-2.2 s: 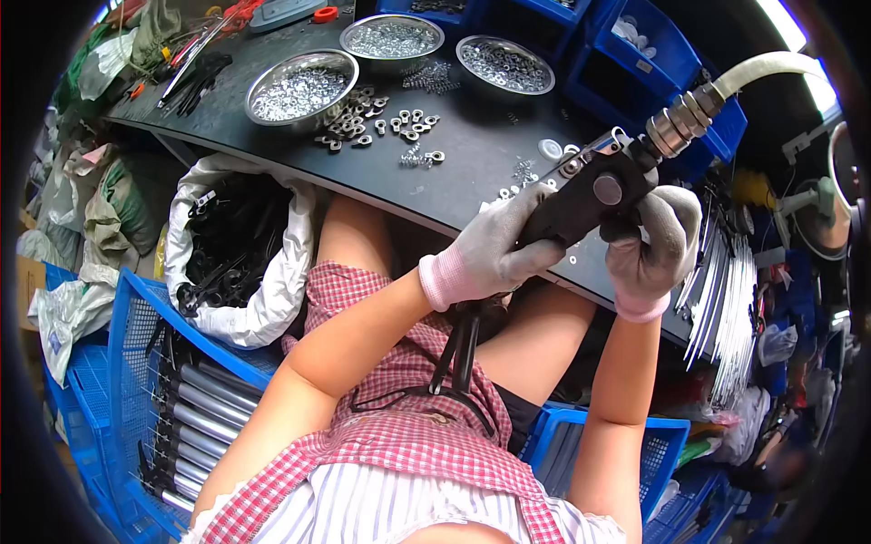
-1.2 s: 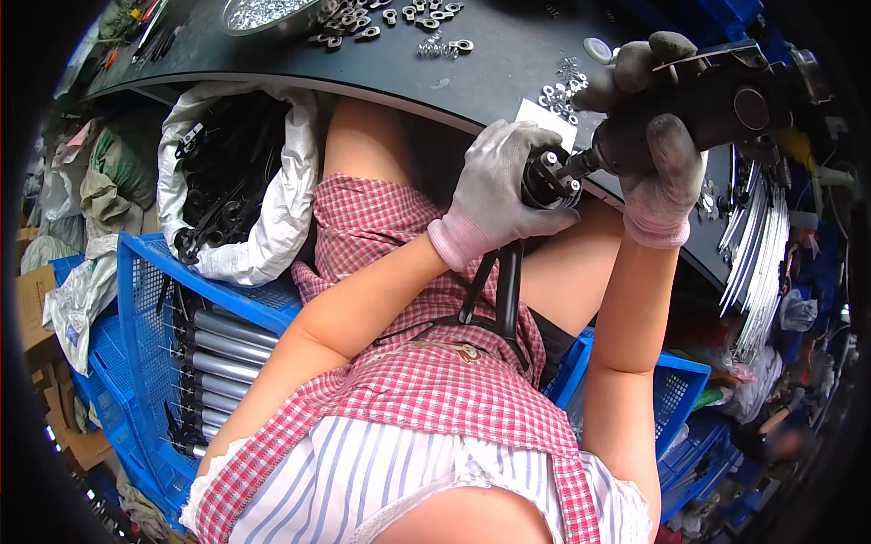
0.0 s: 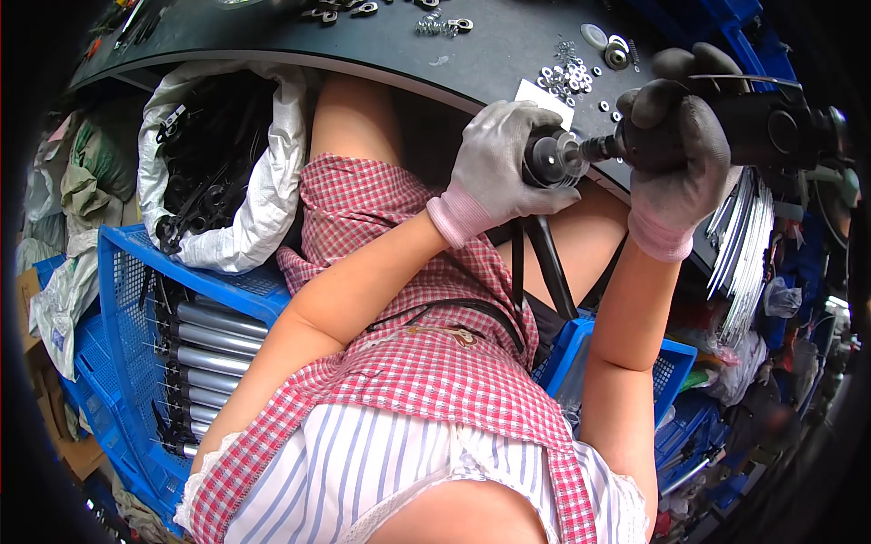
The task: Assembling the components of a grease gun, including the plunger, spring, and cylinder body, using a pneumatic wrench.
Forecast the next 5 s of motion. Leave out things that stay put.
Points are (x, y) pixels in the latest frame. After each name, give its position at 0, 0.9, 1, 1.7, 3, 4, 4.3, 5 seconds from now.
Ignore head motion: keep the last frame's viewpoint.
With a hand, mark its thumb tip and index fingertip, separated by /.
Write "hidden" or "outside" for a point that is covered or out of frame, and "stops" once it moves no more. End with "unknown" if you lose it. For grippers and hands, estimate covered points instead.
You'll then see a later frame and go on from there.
black pneumatic wrench: (714, 133) (692, 87) (696, 92) (717, 103) (716, 91) (616, 92) (617, 100) (691, 102)
grease gun body with black lever handle: (546, 254) (546, 247) (547, 247) (513, 210) (514, 255) stops
left hand: (560, 192)/(553, 128) (563, 190)/(560, 116) (562, 190)/(561, 116) (509, 304)/(505, 289) (608, 177)/(621, 63) (570, 194)/(565, 131) (568, 194)/(563, 131) (594, 196)/(596, 98)
right hand: (696, 117)/(695, 50) (677, 74)/(662, 11) (676, 71)/(662, 11) (673, 70)/(682, 17) (663, 111)/outside (702, 175)/(667, 53) (714, 159)/(685, 84) (769, 193)/(744, 91)

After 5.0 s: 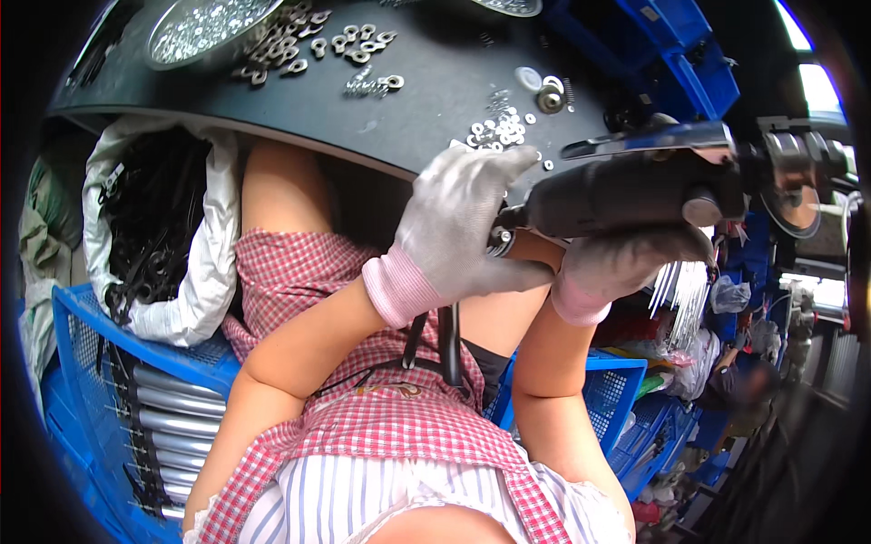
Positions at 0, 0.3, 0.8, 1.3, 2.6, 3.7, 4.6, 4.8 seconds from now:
black pneumatic wrench: (633, 190) (643, 180) (663, 213) (694, 214) hidden (572, 165) stops
black round end cap: (488, 228) (488, 225) (486, 221) (483, 217) (597, 155) (423, 220) (420, 227) (427, 224)
black flanged threaded plug: (482, 225) (482, 225) (482, 225) (482, 225) (593, 214) (676, 218) (701, 211) (714, 247)
left hand: (529, 255)/(531, 159) (589, 242)/(577, 168) (498, 260)/(500, 165) (495, 246)/(488, 183) (574, 183)/(635, 121) (456, 256)/(446, 180) (464, 271)/(433, 183) (465, 266)/(438, 181)
right hand: (708, 265)/(690, 142) (692, 226)/(711, 184) (605, 216)/(590, 75) (668, 166)/(667, 86) (641, 204)/(611, 154) (665, 211)/(675, 208) (691, 219)/(699, 220) (698, 252)/(718, 255)

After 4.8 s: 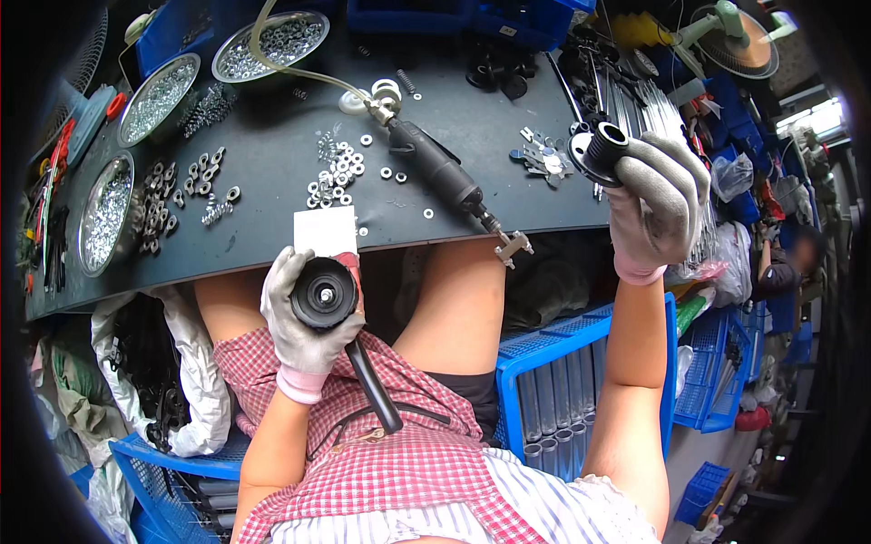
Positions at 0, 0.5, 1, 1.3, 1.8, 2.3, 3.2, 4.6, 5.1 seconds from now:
black round end cap: (324, 292) (342, 283) (345, 283) (340, 285) (345, 286) (351, 283) (345, 281) (346, 279) (351, 273)
black flanged threaded plug: (599, 152) (401, 258) (405, 279) (366, 273) (356, 289) (334, 283) (329, 291) (325, 286) (323, 294)
left hand: (365, 316)/(300, 258) (376, 304)/(314, 251) (381, 307)/(318, 252) (374, 302)/(311, 257) (381, 294)/(319, 251) (384, 299)/(322, 250) (379, 302)/(320, 244) (376, 303)/(327, 244) (385, 297)/(332, 243)
right hand: (596, 169)/(617, 157) (418, 264)/(395, 264) (416, 311)/(372, 310) (367, 283)/(366, 251) (349, 256)/(346, 252) (381, 288)/(350, 276) (384, 296)/(354, 296) (403, 276)/(354, 285) (432, 140)/(443, 104)

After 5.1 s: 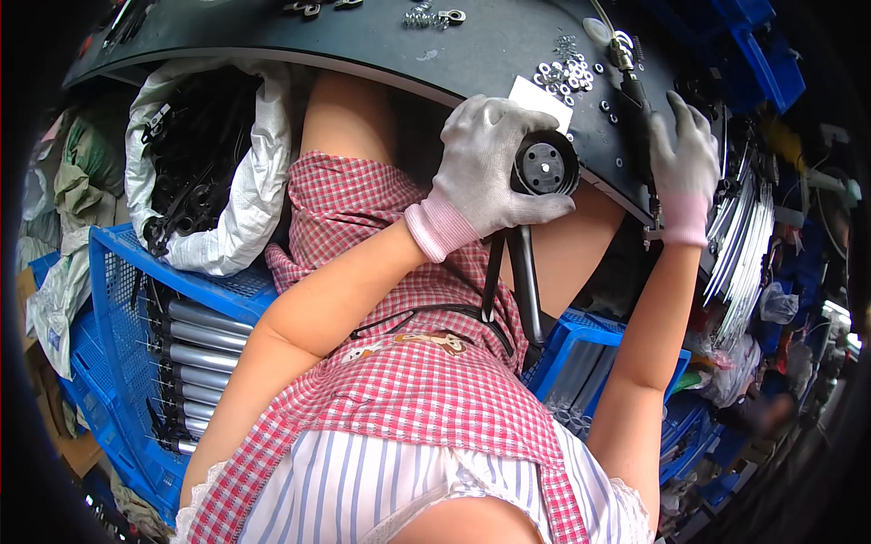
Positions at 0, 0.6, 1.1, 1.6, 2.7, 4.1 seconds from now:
black pneumatic wrench: (638, 122) (768, 224) (691, 223) (673, 177) (671, 129) (708, 125)
left hand: (558, 207)/(547, 129) (548, 229)/(541, 129) (544, 242)/(544, 133) (549, 224)/(541, 131) (557, 205)/(546, 129) (596, 216)/(606, 99)
right hand: (658, 115)/(676, 97) (807, 248)/(789, 183) (744, 267)/(738, 220) (770, 282)/(744, 124) (715, 116)/(693, 53) (680, 148)/(638, 22)

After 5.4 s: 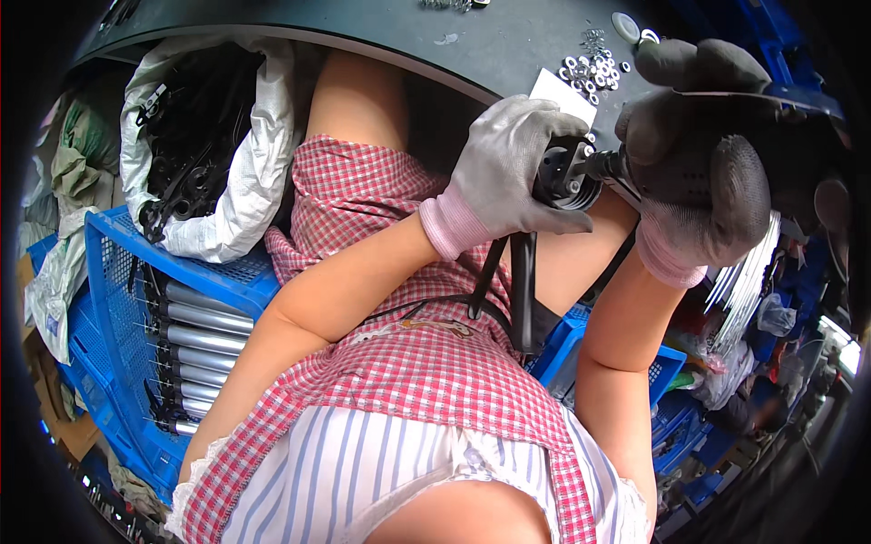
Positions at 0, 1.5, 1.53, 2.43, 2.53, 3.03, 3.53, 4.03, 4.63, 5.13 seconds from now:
black pneumatic wrench: (721, 152) (696, 153) stops
steel plunger rod: hidden (524, 168) (523, 169) (593, 167) (593, 164) (596, 164) (595, 168) (595, 170) (594, 169) (594, 161)
small metal washer: hidden hidden hidden hidden hidden (593, 89) (610, 166) stops
left hand: (582, 225)/(572, 131) (468, 184)/(472, 172) (475, 186)/(478, 172) (581, 182)/(585, 147) (585, 179)/(587, 157) (572, 171)/(575, 162) (569, 177)/(575, 164) (573, 176)/(575, 161) stops
right hand: (719, 130)/(693, 70) (540, 231)/(548, 194) (493, 256)/(496, 216) (583, 98)/(600, 103) (584, 96)/(593, 103) (591, 98)/(598, 101) (620, 170)/(624, 142) (612, 177)/(616, 154) (728, 246)/(616, 143) (702, 281)/(616, 191)

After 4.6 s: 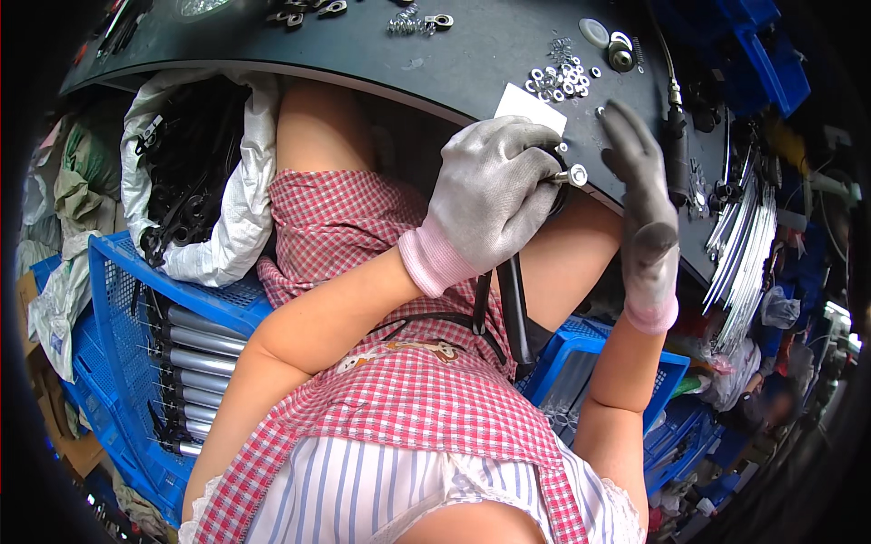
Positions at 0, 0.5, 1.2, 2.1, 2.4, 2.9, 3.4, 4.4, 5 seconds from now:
steel plunger rod: (565, 177) (564, 169) (571, 164) (545, 178) (543, 179) (565, 175) (553, 182) (551, 196) (543, 177)
white piston cup: (621, 42) (621, 42) (621, 42) (621, 42) (621, 44) (580, 181) (557, 181) (551, 196) (543, 177)
left hand: (542, 183)/(547, 171) (546, 182)/(544, 167) (544, 178)/(548, 167) (547, 192)/(547, 172) (542, 190)/(547, 174) (553, 192)/(542, 142) (545, 266)/(514, 98) (552, 220)/(574, 176) (525, 70)/(519, 25)
right hand: (697, 236)/(582, 147) (682, 279)/(587, 196) (687, 256)/(602, 164) (596, 57)/(634, 55) (610, 61)/(632, 54) (554, 206)/(576, 163) (634, 76)/(646, 47) (555, 18)/(566, 10) (566, 17)/(575, 18)

